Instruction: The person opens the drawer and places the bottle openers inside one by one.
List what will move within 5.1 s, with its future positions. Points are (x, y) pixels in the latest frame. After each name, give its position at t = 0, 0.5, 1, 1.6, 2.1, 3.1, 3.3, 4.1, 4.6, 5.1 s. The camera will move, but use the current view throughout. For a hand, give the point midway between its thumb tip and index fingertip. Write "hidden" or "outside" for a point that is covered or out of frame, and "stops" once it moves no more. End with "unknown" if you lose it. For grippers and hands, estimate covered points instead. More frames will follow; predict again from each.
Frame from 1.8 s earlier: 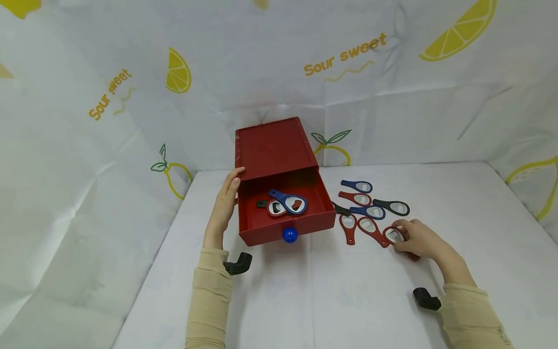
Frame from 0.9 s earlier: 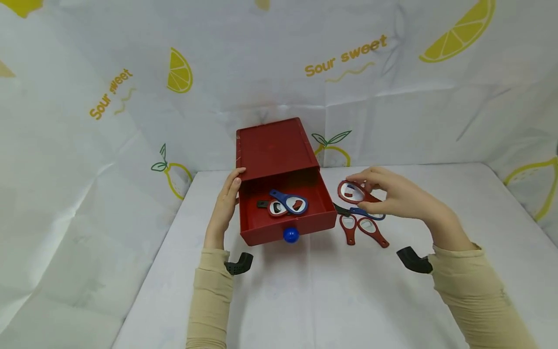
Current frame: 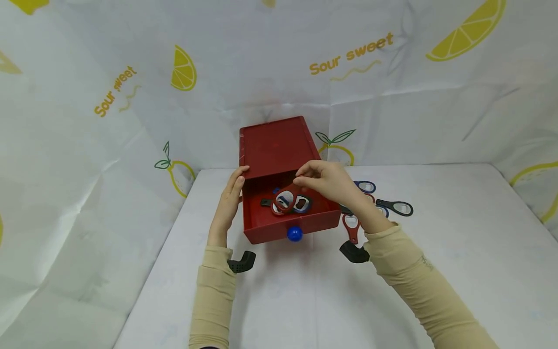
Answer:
top red drawer with blue knob: (291, 217) (291, 217) (291, 217) (291, 217) (291, 217) (287, 211) (285, 203) (282, 183) stops
right hand: (302, 181) (300, 181) (301, 180) (309, 188) (315, 218) (298, 229) (294, 217) (290, 188) (295, 195) (293, 207)

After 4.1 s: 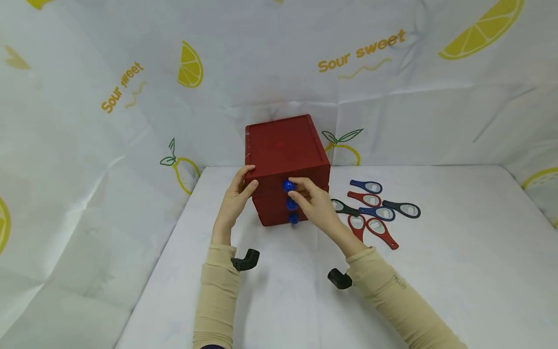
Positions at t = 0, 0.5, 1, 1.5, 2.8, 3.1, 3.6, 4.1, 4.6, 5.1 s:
middle red drawer with blue knob: (289, 202) (289, 202) (289, 201) (290, 205) (299, 231) stops
right hand: (296, 187) (301, 195) (299, 207) (297, 209) (310, 253) (311, 257) (333, 248) (383, 221) (395, 237) (397, 244)

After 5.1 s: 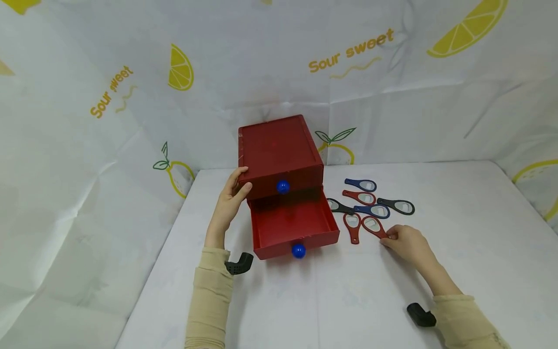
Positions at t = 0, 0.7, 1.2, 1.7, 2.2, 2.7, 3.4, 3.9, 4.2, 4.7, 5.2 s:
red bottle opener: (376, 228) (382, 216) (356, 206) (315, 197) (284, 212) (279, 230) stops
right hand: (392, 241) (400, 228) (377, 216) (335, 205) (302, 216) (295, 228) (295, 226) (308, 209) (331, 200) (359, 201) (355, 209)

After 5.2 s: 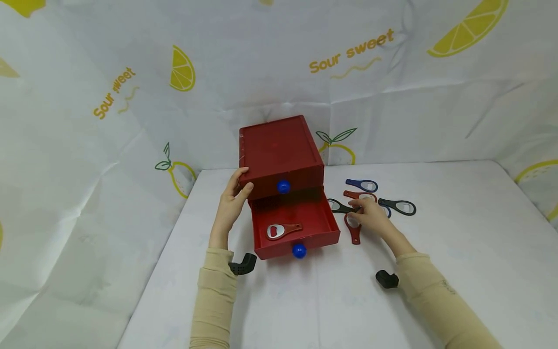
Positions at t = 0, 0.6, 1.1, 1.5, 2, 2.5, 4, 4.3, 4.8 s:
dark green bottle opener: (340, 207) (339, 208) (346, 200) (351, 196) (340, 196) (298, 206) (280, 228) stops
right hand: (356, 209) (355, 214) (366, 208) (372, 205) (361, 204) (321, 212) (298, 226) (295, 220) (304, 210)

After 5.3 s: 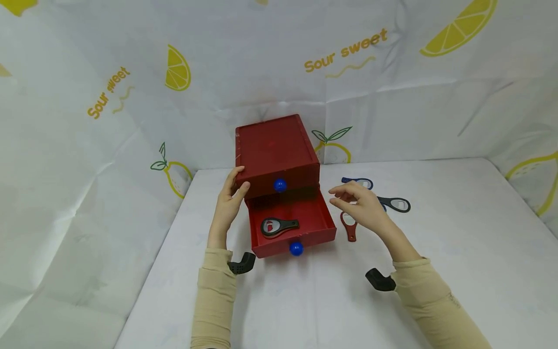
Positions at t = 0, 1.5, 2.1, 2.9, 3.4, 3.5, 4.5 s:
red bottle opener: (350, 226) (352, 222) (358, 218) (328, 198) (286, 211) (283, 213) (278, 223)
right hand: (338, 198) (365, 231) (373, 224) (345, 205) (303, 213) (299, 215) (292, 223)

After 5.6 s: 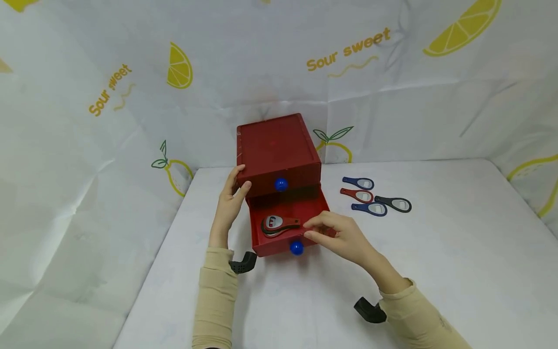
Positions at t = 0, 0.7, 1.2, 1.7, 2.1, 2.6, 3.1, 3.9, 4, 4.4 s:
middle red drawer with blue knob: (293, 234) (293, 234) (291, 224) (286, 208) (284, 203) stops
right hand: (312, 235) (305, 252) (301, 237) (294, 215) (292, 206) (291, 205) (294, 218) (291, 219) (292, 219) (292, 224)

